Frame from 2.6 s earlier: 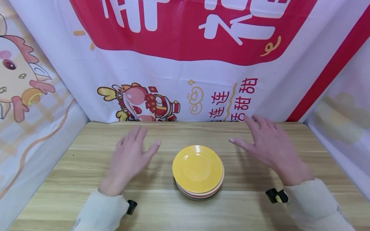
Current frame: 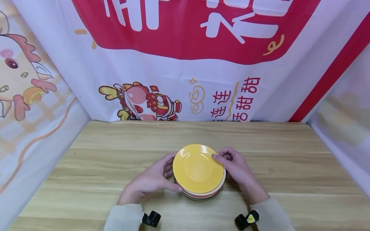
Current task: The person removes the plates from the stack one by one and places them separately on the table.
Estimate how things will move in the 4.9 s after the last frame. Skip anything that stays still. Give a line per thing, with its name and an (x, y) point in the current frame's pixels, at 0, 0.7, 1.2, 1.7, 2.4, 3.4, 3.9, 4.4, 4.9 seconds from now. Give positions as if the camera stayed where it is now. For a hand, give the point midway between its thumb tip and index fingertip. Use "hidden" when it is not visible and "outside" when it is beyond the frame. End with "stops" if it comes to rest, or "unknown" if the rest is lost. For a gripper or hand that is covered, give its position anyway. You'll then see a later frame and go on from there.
yellow plate: (198, 168) (199, 169) (201, 167) (204, 165) (207, 164) (208, 163) (208, 163) (217, 155) (234, 143)
right hand: (213, 154) (213, 155) (214, 153) (217, 150) (219, 148) (220, 149) (220, 149) (230, 146) (248, 142)

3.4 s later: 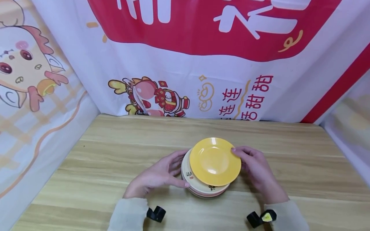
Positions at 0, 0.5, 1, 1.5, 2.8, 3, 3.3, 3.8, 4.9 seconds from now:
yellow plate: (215, 162) (215, 162) (224, 154) (242, 142) (281, 139) (286, 138) (291, 140) (299, 141) (299, 142)
right hand: (227, 148) (228, 147) (238, 145) (257, 142) (286, 145) (290, 145) (300, 148) (308, 152) (311, 156)

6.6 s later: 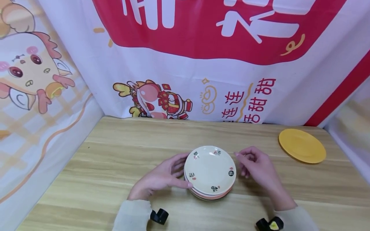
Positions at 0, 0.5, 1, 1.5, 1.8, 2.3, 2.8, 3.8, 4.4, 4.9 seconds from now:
right hand: (234, 153) (225, 161) (226, 162) (226, 161) (226, 162) (227, 160) (227, 162) (229, 160) stops

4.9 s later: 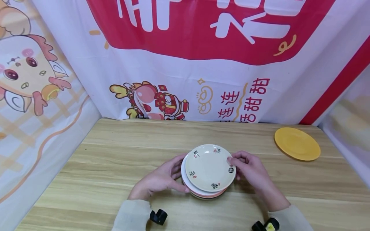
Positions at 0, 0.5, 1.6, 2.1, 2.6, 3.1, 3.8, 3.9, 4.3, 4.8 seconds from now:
cream patterned plate: (210, 168) (211, 168) (215, 162) (218, 158) (222, 152) (229, 146) (234, 144) (235, 144) (238, 142) (244, 138)
right hand: (225, 158) (226, 157) (230, 153) (234, 152) (237, 150) (243, 148) (248, 148) (248, 148) (251, 148) (256, 147)

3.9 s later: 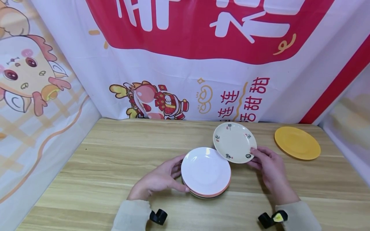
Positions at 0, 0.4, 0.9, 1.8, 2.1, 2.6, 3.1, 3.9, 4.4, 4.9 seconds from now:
cream patterned plate: (235, 143) (238, 142) (244, 138) (248, 138) stops
right hand: (248, 147) (251, 147) (256, 146) (260, 146) (260, 145) (261, 147) (260, 147) (241, 149) (221, 162) (221, 163)

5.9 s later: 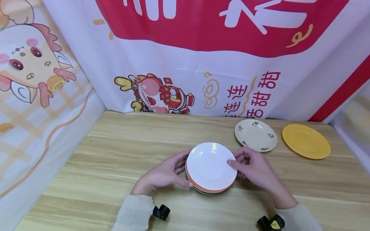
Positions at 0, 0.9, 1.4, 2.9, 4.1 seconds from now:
right hand: (227, 159) (229, 157) (230, 156) (231, 154) (232, 152)

